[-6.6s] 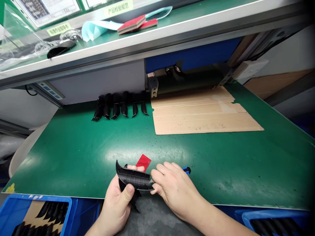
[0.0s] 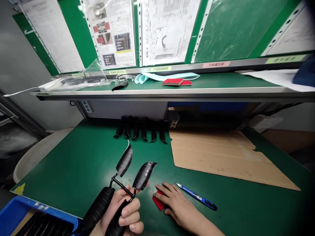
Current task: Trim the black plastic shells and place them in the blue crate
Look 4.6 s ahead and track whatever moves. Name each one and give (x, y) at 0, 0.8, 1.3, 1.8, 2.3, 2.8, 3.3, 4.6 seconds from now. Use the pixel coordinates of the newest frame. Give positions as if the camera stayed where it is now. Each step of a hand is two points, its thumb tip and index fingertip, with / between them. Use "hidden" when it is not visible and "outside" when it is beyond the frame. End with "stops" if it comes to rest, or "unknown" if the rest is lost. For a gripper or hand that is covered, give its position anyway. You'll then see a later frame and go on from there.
red sanding pad: (159, 199) (162, 177) (162, 195) (174, 176) (180, 182) (180, 192) stops
black plastic runner frame: (123, 187) (160, 173) (165, 180) (169, 187) (171, 186) (173, 206) (192, 207) (129, 191)
pair of long black plastic shells: (103, 213) (133, 216) (134, 222) (139, 226) (138, 224) (138, 231) hidden hidden
short curved black plastic shell: (144, 175) (156, 178) (161, 179) (161, 183) (163, 186) (156, 185) (165, 194) hidden
left hand: (131, 184)/(144, 187) (146, 186)/(152, 201) (149, 191)/(154, 210) (151, 194)/(163, 199) (152, 193)/(164, 202) (150, 195)/(144, 207) (167, 201)/(155, 210) (128, 182)/(123, 191)
right hand: (166, 209)/(154, 195) (163, 193)/(154, 179) (166, 199)/(154, 186) (170, 181)/(165, 179) (175, 188)/(165, 181) (181, 180)/(174, 176) (164, 197)/(163, 196) (145, 188)/(137, 180)

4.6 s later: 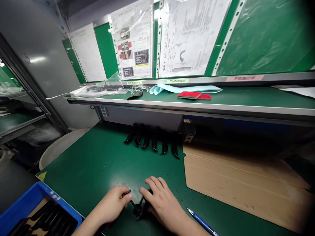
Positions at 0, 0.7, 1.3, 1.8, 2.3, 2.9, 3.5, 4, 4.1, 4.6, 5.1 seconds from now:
blue utility knife: (203, 223) (203, 223) (203, 223) (203, 223) (211, 223) (219, 227) (230, 232) (209, 232) (204, 232) outside outside
black plastic runner frame: (132, 203) (140, 184) (117, 181) (78, 144) hidden hidden hidden hidden hidden hidden hidden
pair of long black plastic shells: hidden (149, 204) (148, 209) (154, 204) (163, 231) outside outside outside outside outside outside
left hand: (132, 193)/(127, 201) (146, 190)/(142, 188) (119, 170)/(119, 171) (157, 203)/(164, 208) (165, 217)/(169, 211) outside outside outside outside (170, 230)/(171, 226) outside/(170, 233)
right hand: (149, 204)/(143, 193) (154, 215)/(148, 201) (157, 200)/(154, 191) (157, 198)/(149, 193) (203, 220)/(202, 223) outside/(180, 231) outside outside outside outside outside

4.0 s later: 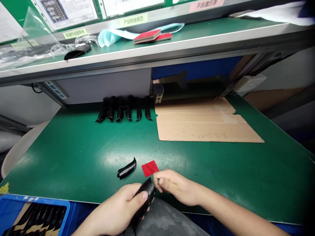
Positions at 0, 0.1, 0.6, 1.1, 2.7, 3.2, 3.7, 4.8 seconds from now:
blue utility knife: (165, 173) (161, 175) (181, 167) (178, 172) hidden outside outside hidden
pair of long black plastic shells: (143, 200) (141, 197) (140, 194) (141, 198) hidden hidden hidden (134, 210)
short curved black plastic shell: (127, 169) (127, 169) (127, 169) (127, 169) outside outside outside hidden
left hand: (149, 189)/(153, 202) (146, 185)/(153, 188) (141, 180)/(145, 174) (143, 184)/(145, 179) unknown
right hand: (161, 177)/(162, 195) (163, 175)/(160, 187) (147, 193)/(155, 179) (146, 197)/(155, 191) outside outside (276, 211)/(255, 183) (160, 234)/(163, 216)

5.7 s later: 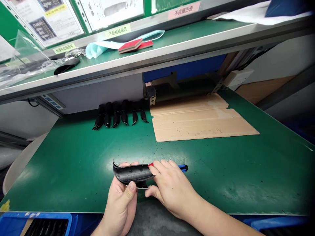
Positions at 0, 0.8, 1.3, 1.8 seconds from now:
blue utility knife: (181, 168) (171, 167) (165, 167) hidden
pair of long black plastic shells: (133, 174) (130, 173) (122, 178) (123, 182)
left hand: (133, 179)/(128, 164) (127, 178)/(123, 164) (120, 182)/(116, 167) (123, 189)/(117, 172)
right hand: (142, 189)/(151, 176) (146, 186)/(146, 189) (132, 196)/(141, 182) unknown

